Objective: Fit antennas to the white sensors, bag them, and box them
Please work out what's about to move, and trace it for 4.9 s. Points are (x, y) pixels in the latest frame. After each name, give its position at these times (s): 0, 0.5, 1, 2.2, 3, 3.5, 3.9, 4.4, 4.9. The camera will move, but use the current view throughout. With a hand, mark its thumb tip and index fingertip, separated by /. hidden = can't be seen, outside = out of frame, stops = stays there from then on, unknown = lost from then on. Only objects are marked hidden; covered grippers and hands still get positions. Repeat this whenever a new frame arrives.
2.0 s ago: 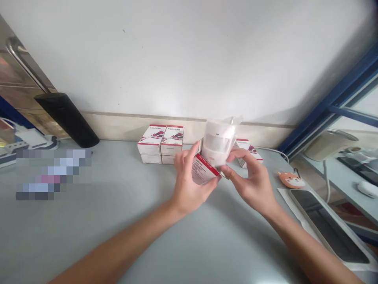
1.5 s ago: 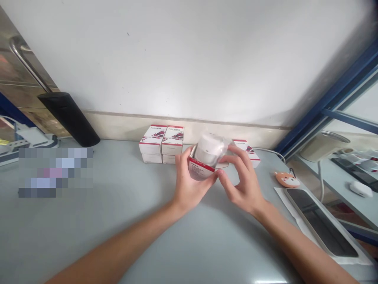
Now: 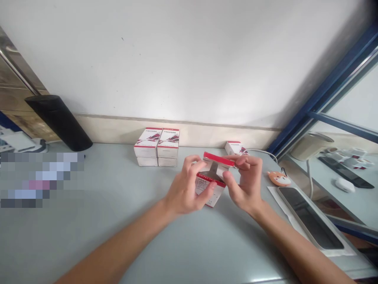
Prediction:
red and white carton: (211, 183) (210, 182) (207, 177) (145, 130) stops
red and white carton: (236, 150) (236, 150) (236, 150) (236, 150) (207, 167) (217, 166) (206, 166) (202, 166) (201, 166)
left hand: (213, 183)/(209, 165) (210, 178)/(209, 160) (203, 170)/(202, 161) (132, 135)/(142, 131) (206, 168)/(194, 150) (207, 186)/(222, 185) (208, 184)/(209, 176) (205, 180)/(200, 173) (206, 177)/(197, 173)
right hand: (225, 172)/(234, 166) (223, 168)/(218, 167) (215, 176)/(211, 162) (153, 148)/(144, 132) (213, 159)/(204, 155) (223, 151)/(216, 158) (219, 171)/(212, 167) (214, 170)/(206, 166) (225, 155)/(223, 156)

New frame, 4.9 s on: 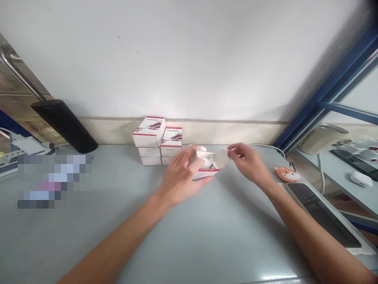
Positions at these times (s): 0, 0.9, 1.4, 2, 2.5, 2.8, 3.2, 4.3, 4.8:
red and white carton: (204, 165) (202, 162) (199, 160) (198, 164) (198, 162) (197, 161) (201, 154) (199, 149) (199, 149)
white sensor with antenna: hidden hidden hidden hidden (215, 156) (213, 155) (236, 141) (210, 176) (209, 181)
clear plastic bag: hidden hidden hidden hidden (216, 154) (214, 155) (238, 140) (211, 171) (245, 131)
left hand: (210, 175)/(201, 171) (202, 170)/(200, 166) (201, 171)/(196, 167) (200, 173)/(208, 173) (197, 170)/(208, 155) (198, 169)/(208, 154) (197, 164)/(209, 150) (206, 177)/(213, 174) (206, 182)/(212, 177)
right hand: (229, 152)/(227, 153) (218, 166)/(219, 164) (227, 154)/(227, 155) (222, 162)/(213, 164) (229, 152)/(224, 149) (223, 154)/(221, 152) (256, 131)/(243, 135) (226, 147)/(220, 156) (263, 120)/(257, 125)

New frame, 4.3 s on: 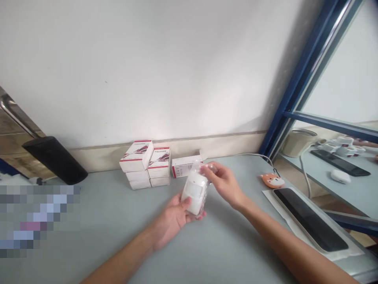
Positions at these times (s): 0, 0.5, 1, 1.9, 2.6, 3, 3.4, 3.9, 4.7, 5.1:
white sensor with antenna: (195, 192) (195, 198) (187, 201) (189, 205) (187, 206) (192, 212) (193, 216) (192, 214) (184, 205) (181, 200)
clear plastic bag: (197, 187) (223, 147) (200, 143) (196, 147) stops
left hand: (191, 194)/(200, 190) (191, 200)/(199, 193) (186, 194)/(196, 192) (180, 196)/(193, 185) (181, 195)/(196, 205) (187, 200)/(201, 212) (186, 204)/(204, 207) (186, 206)/(204, 206) (177, 196)/(191, 198) (176, 193)/(188, 192)
right hand: (206, 163)/(204, 171) (233, 137)/(231, 140) (200, 139)/(200, 130) (195, 176)/(201, 189) (231, 146)/(232, 155) (244, 143)/(244, 150) (244, 141)/(244, 150) (243, 142)/(245, 152) (210, 160)/(213, 168) (198, 178)/(196, 183)

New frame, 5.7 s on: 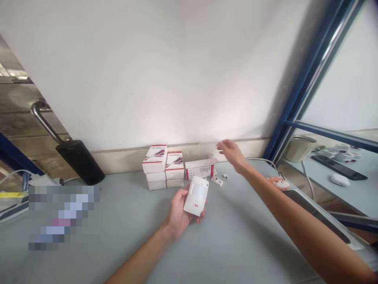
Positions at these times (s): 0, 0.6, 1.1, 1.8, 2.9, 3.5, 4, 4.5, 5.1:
white sensor with antenna: (197, 196) (200, 201) (201, 199) (202, 199) (206, 191) (205, 189) (206, 192) (207, 193) (195, 183)
clear plastic bag: (211, 151) (219, 169) (216, 170) (213, 168) (211, 171) (205, 177) (207, 188) (209, 191) (199, 183)
left hand: (191, 192)/(201, 188) (195, 194)/(208, 197) (195, 190)/(203, 182) (197, 189)/(202, 182) (200, 188)/(202, 178) (200, 194)/(199, 176) (207, 202)/(204, 189) (210, 204)/(205, 186) (189, 179)/(190, 172)
right hand: (218, 144)/(217, 147) (233, 161)/(232, 164) (228, 165)/(225, 168) (223, 167)/(217, 175) (209, 194)/(207, 189) (209, 206)/(204, 196) (208, 211)/(204, 197) unknown

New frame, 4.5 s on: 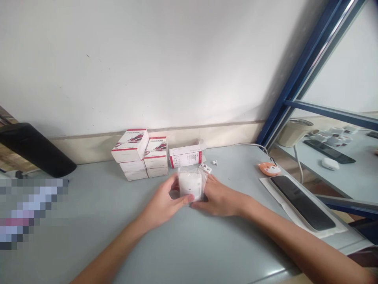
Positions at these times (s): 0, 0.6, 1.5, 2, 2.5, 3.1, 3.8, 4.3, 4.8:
white sensor with antenna: (191, 185) (178, 173) (176, 173) (178, 176) (179, 177) (180, 175) (182, 175) (187, 179) (185, 178)
clear plastic bag: (192, 182) (181, 174) (179, 173) (179, 175) (182, 177) (183, 174) (183, 175) (189, 178) (185, 178)
left hand: (193, 196)/(190, 177) (169, 169)/(172, 161) (169, 169)/(171, 161) (175, 173)/(173, 159) (175, 173)/(175, 161) (174, 173)/(173, 160) (184, 182)/(170, 159) (184, 181)/(183, 176) (173, 173)/(188, 176)

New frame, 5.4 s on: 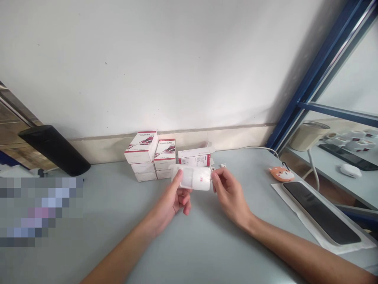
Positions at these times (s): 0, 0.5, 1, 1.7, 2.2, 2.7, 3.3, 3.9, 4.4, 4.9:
red and white carton: (195, 158) (195, 158) (195, 158) (208, 151) (201, 201) (200, 204) (199, 194) (197, 188) (197, 187) (195, 182)
white sensor with antenna: (193, 177) (190, 199) (202, 174) (226, 147) (208, 173) (200, 175) (201, 189) hidden hidden hidden
clear plastic bag: (193, 177) (190, 196) (203, 172) (228, 143) (208, 168) (200, 172) (201, 187) hidden hidden (195, 169)
left hand: (180, 171)/(190, 193) (188, 174)/(192, 197) (188, 178)/(193, 183) (207, 160)/(209, 141) (197, 195)/(192, 165) (195, 196)/(179, 162) (197, 203)/(195, 188) (191, 197)/(197, 191) (191, 190)/(192, 175) (191, 188)/(186, 167)
right hand: (213, 175)/(211, 184) (193, 224)/(189, 180) (200, 193)/(203, 169) (220, 163)/(231, 145) (210, 197)/(219, 173) (212, 204)/(210, 194) (221, 187)/(210, 185) (216, 194)/(203, 192) (216, 186)/(205, 180) (216, 175)/(213, 173)

